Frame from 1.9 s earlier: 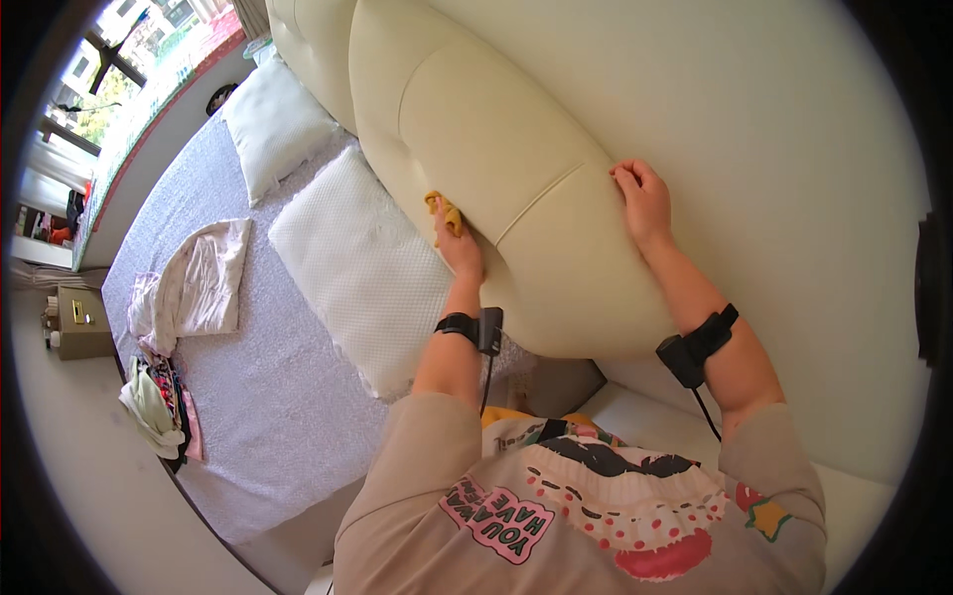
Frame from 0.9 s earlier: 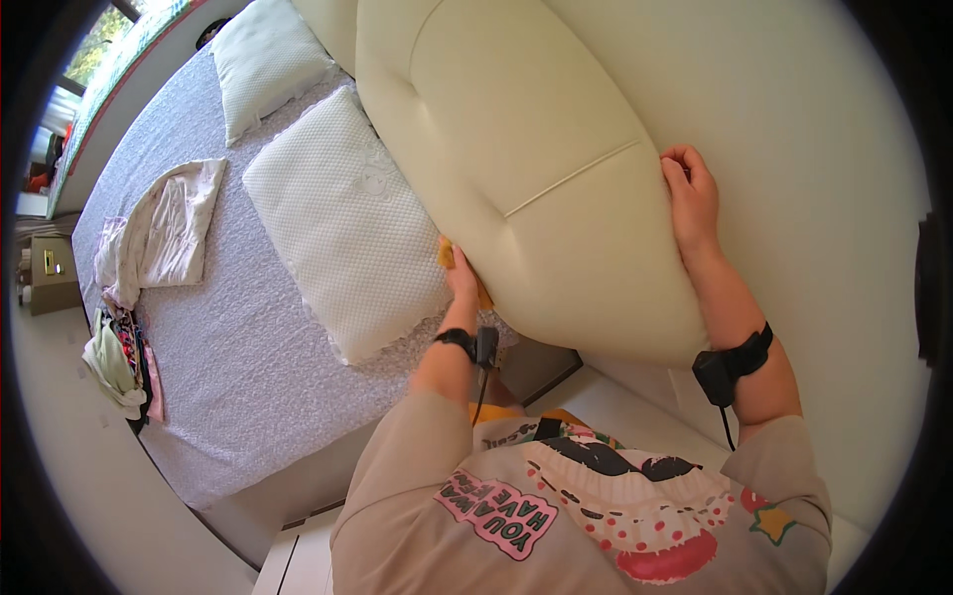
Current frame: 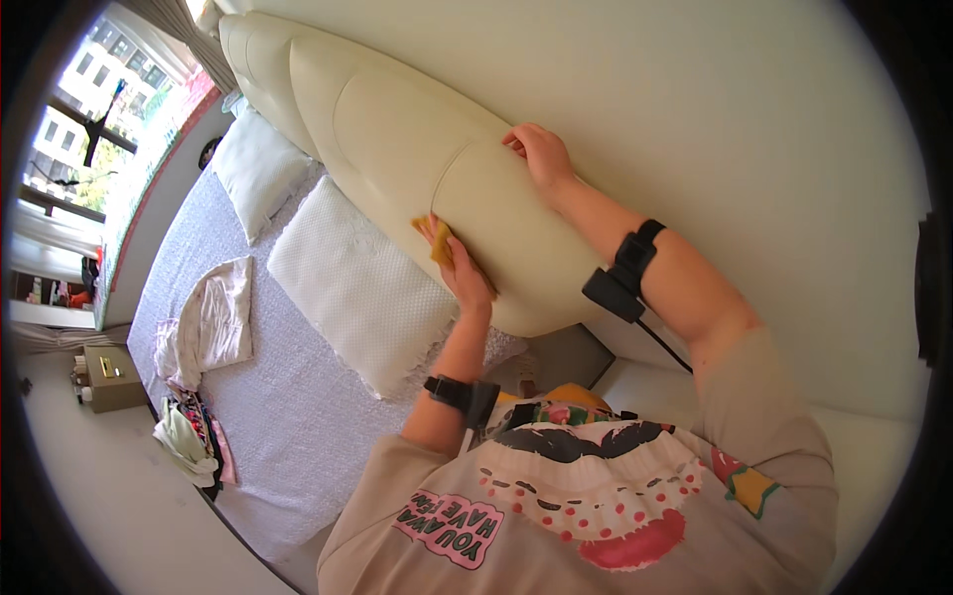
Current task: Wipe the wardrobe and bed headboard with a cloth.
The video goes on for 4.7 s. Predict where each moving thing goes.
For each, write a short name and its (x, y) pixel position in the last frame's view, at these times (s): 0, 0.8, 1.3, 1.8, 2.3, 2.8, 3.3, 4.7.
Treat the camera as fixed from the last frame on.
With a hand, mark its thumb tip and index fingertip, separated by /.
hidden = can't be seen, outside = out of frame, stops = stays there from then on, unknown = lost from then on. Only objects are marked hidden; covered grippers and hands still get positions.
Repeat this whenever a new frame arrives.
yellow cleaning cloth: (441, 242) (582, 206) (599, 247) (644, 252) (647, 155) (631, 129) (721, 189) (657, 268)
left hand: (448, 237)/(434, 218) (619, 247)/(639, 218) (576, 196)/(599, 190) (674, 311)/(682, 252) (598, 91)/(599, 74) (595, 77)/(595, 66) (621, 81)/(616, 75) (692, 121)/(681, 113)
right hand: (514, 133)/(509, 142) (653, 207)/(640, 210) (658, 243)/(647, 242) (669, 251)/(650, 231) (620, 156)/(633, 118) (594, 153)/(600, 110) (722, 195)/(727, 163) (665, 260)/(665, 259)

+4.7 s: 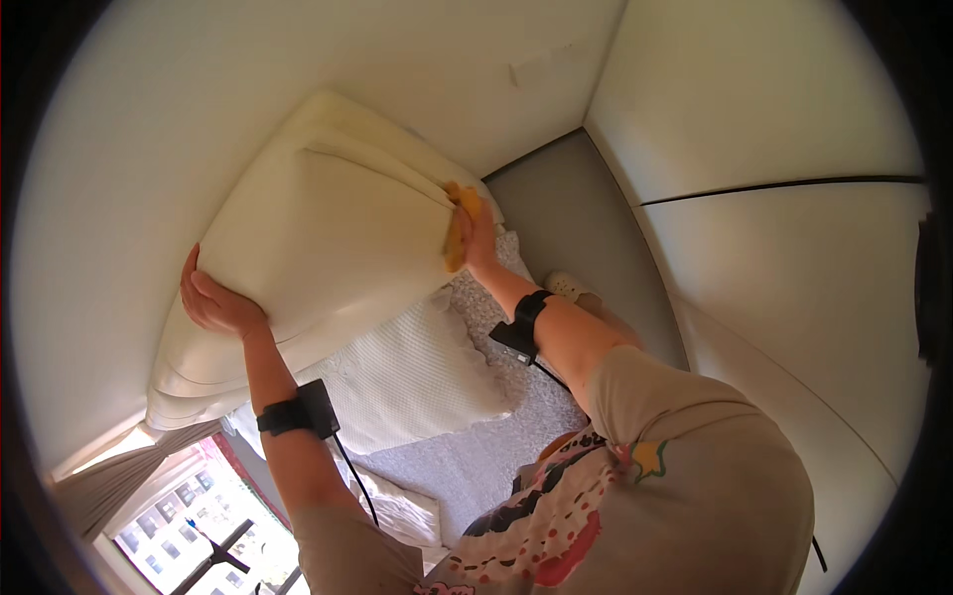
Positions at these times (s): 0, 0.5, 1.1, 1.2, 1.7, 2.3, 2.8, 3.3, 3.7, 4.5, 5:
yellow cleaning cloth: (462, 222) (486, 279) (387, 337) (388, 335) (438, 236) (228, 400) (179, 364) (230, 397) (210, 430) (195, 487) (169, 440)
left hand: (191, 272)/(199, 247) (178, 336)/(179, 297) (199, 316)/(196, 280) (196, 324)/(192, 292) (193, 350)/(184, 330) (179, 385)/(165, 366) (156, 436)/(145, 406) (216, 443)/(205, 433) (207, 474)/(193, 473) (214, 524)/(200, 527) (218, 495)/(200, 496)
right hand: (455, 206)/(458, 197) (490, 263)/(476, 257) (416, 303)/(391, 300) (417, 296)/(391, 294) (453, 229)/(429, 197) (243, 402)/(186, 377) (174, 411)/(163, 381) (268, 410)/(206, 398) (250, 441)/(198, 439) (201, 491)/(175, 475) (176, 446)/(171, 435)

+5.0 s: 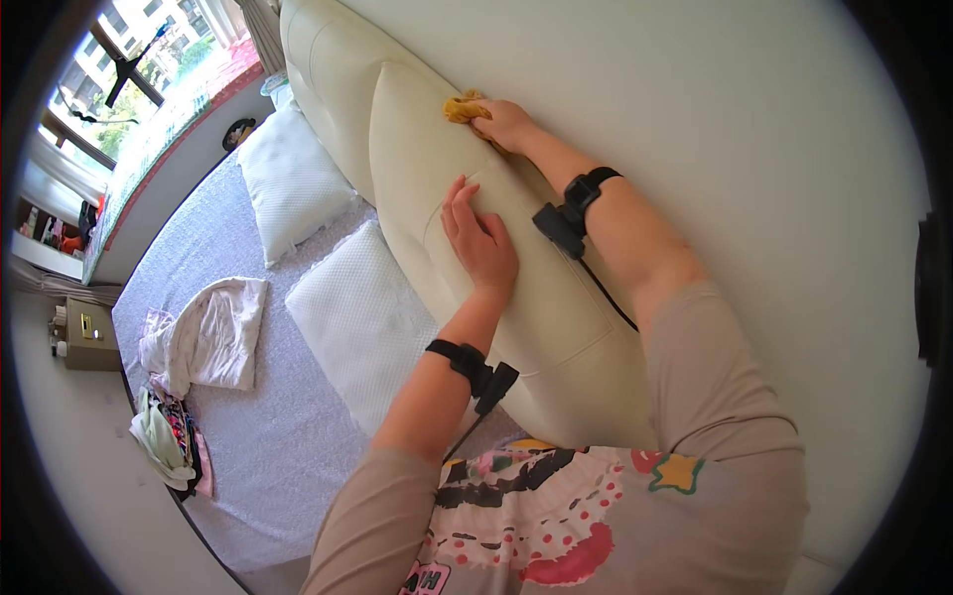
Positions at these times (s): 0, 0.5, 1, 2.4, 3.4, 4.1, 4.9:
yellow cleaning cloth: (466, 109) (568, 235) (613, 296) (622, 344) (592, 233) (664, 302) (638, 342)
left hand: (479, 217)/(474, 186) (484, 221)/(484, 205) (427, 186)/(422, 171) (623, 328)/(619, 326) (574, 259)/(575, 229) (558, 219)/(559, 196) (706, 278)/(708, 269)
right hand: (468, 124)/(464, 110) (580, 266)/(566, 240) (625, 325)/(612, 302) (653, 342)/(632, 333) (598, 243)/(595, 221) (669, 324)/(664, 318) (636, 346)/(637, 333)

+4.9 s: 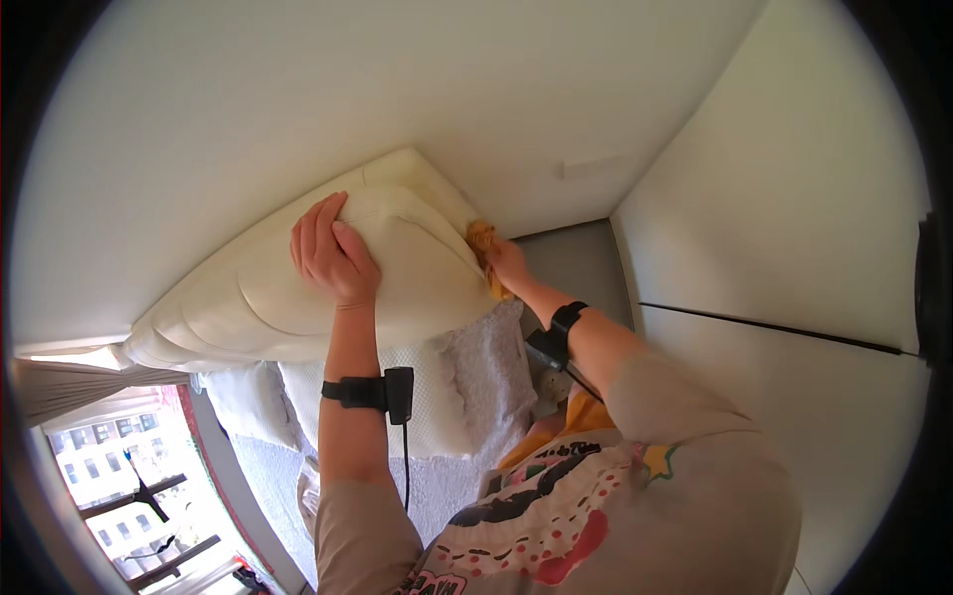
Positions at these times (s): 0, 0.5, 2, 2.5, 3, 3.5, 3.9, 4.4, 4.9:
yellow cleaning cloth: (484, 248) (465, 208) (482, 216) (516, 245) (519, 259) (520, 266) (433, 204) (474, 211) (449, 241)
right hand: (484, 256)/(476, 240) (463, 214)/(463, 199) (476, 233)/(476, 232) (508, 232)/(510, 228) (508, 248)/(517, 249) (517, 245)/(504, 252) (428, 225)/(431, 220) (468, 234)/(472, 214) (443, 250)/(447, 239)

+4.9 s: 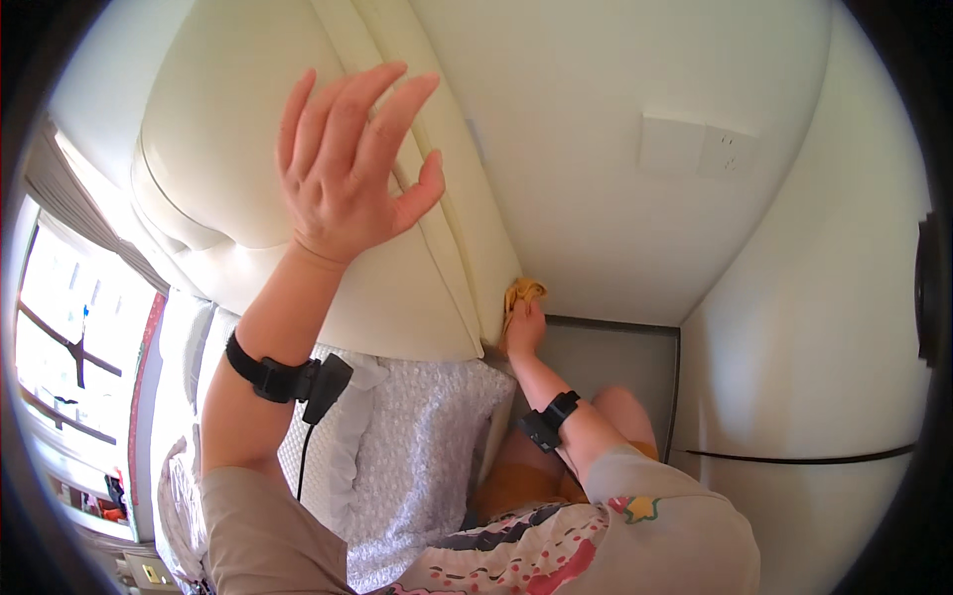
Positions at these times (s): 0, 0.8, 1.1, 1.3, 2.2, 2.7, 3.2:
yellow cleaning cloth: (523, 297) (538, 241) (522, 238) (509, 251) (404, 411) (373, 452) (382, 468)
left hand: (414, 143)/(422, 80) (481, 354)/(476, 319) (399, 417)/(390, 396) (385, 433)/(384, 423) (382, 417)/(409, 413) (357, 458)/(361, 449) (357, 486)/(364, 481)
right hand: (518, 301)/(520, 297) (546, 234)/(535, 226) (546, 229)/(522, 215) (533, 241)/(505, 228) (415, 370)/(381, 407) (365, 431)/(367, 439) (368, 440)/(369, 445)

